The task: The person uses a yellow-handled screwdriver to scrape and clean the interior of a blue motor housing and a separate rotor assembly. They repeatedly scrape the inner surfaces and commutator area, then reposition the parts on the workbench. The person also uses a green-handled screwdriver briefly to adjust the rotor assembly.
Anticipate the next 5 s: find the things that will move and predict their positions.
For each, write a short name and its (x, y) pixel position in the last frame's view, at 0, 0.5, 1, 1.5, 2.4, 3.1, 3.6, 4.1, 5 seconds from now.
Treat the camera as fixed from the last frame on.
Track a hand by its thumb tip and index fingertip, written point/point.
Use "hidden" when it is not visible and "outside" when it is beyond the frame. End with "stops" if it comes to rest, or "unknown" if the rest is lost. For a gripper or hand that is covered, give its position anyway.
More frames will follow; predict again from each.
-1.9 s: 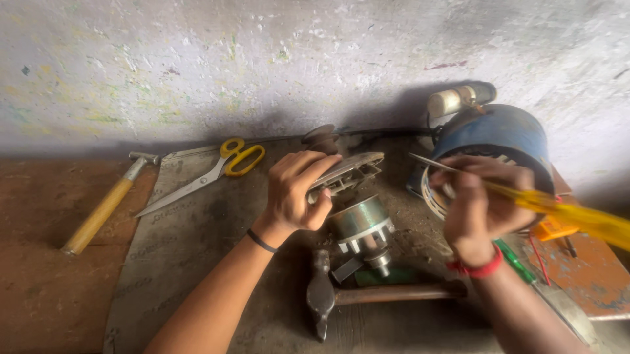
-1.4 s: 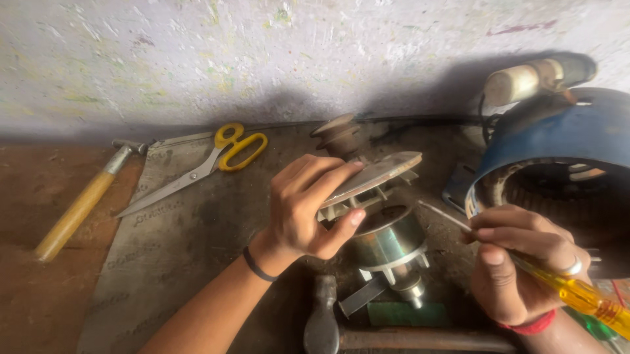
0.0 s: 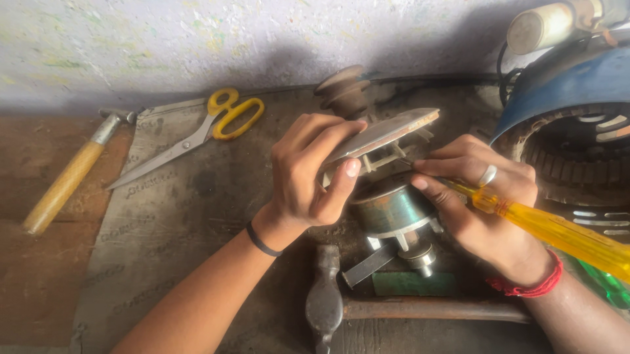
yellow-handled screwdriver: (512, 211) (520, 208) (524, 208) (521, 203) (526, 192) (536, 178) (522, 211) (514, 206) (559, 240)
left hand: (355, 160)/(357, 124) (357, 159)/(360, 124) (354, 161)/(358, 126) (355, 162)/(359, 125) (356, 162)/(360, 127) (357, 162)/(360, 126) (357, 160)/(360, 125) (357, 159)/(361, 123) (356, 173)/(360, 131)
right hand: (419, 181)/(423, 171) (418, 186)/(422, 175) (428, 183)/(431, 174) (423, 176)/(427, 166) (424, 175)/(428, 173) (439, 167)/(439, 169) (426, 176)/(432, 171) (422, 170)/(426, 164) (468, 187)/(468, 194)

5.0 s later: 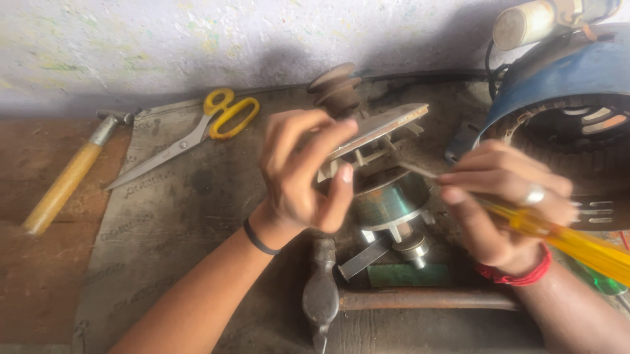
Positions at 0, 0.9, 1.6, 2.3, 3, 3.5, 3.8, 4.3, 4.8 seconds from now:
yellow-handled screwdriver: (537, 226) (615, 209) (487, 155) (606, 155) (608, 183) (459, 290) (450, 276) (493, 285) (502, 232)
metal rotor assembly with end cover and pulley: (379, 187) (387, 186) (382, 183) (391, 176) (387, 182) (391, 186) (387, 175) (376, 164) (370, 159)
left hand: (347, 167)/(350, 127) (368, 162)/(369, 158) (329, 137)/(329, 110) (422, 196)/(403, 189) (369, 135)/(369, 108) (371, 145)/(354, 129) (348, 124)/(340, 131) (312, 91)/(310, 142) (314, 92)/(315, 128)
right hand: (452, 179)/(453, 185) (511, 133)/(514, 140) (451, 197)/(457, 193) (518, 167)/(509, 174) (603, 110)/(554, 92) (410, 265)/(448, 256) (415, 246)/(458, 242) (427, 230)/(496, 241) (429, 232)/(457, 192)

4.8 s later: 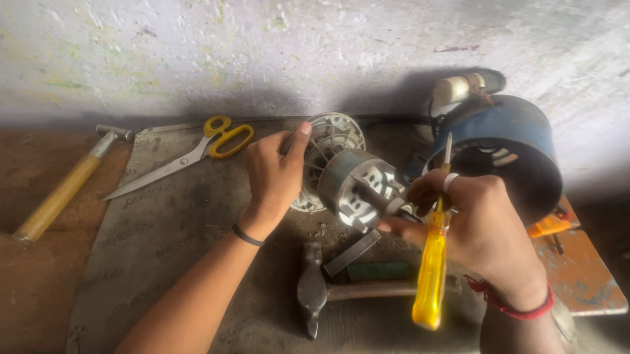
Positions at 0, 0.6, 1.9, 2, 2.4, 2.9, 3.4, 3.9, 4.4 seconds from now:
yellow-handled screwdriver: (437, 226) (470, 175) (459, 171) (461, 172) (463, 171) (457, 167) (466, 176) stops
left hand: (306, 126)/(302, 153) (305, 134)/(305, 148) (325, 148)/(321, 137) (325, 149)/(321, 137) (324, 147)/(319, 135) (325, 146)/(318, 134) (320, 147)/(317, 134) stops
right hand: (391, 229)/(408, 201) (506, 165)/(453, 180) (437, 198)/(426, 195) (436, 198)/(427, 193) (441, 193)/(430, 195) (434, 192)/(423, 190) (441, 197)/(432, 193) (432, 191)/(428, 193) (435, 193)/(426, 194)

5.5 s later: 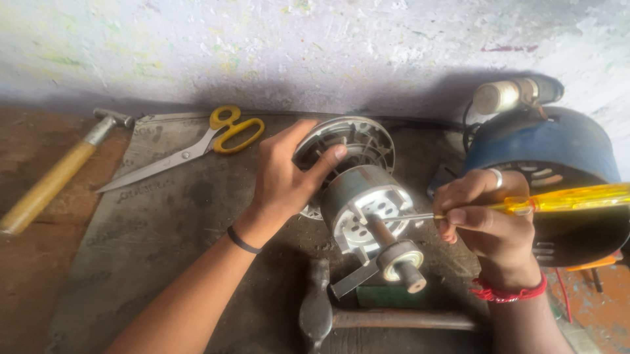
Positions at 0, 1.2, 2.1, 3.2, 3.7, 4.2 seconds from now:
yellow-handled screwdriver: (522, 206) (507, 211) (516, 214) (518, 292) (512, 303) (521, 314)
right hand: (464, 217)/(462, 217) (442, 220)/(445, 220) (449, 224)/(451, 223) (441, 257)/(444, 255) (433, 255)/(439, 248) (440, 260)/(445, 253)

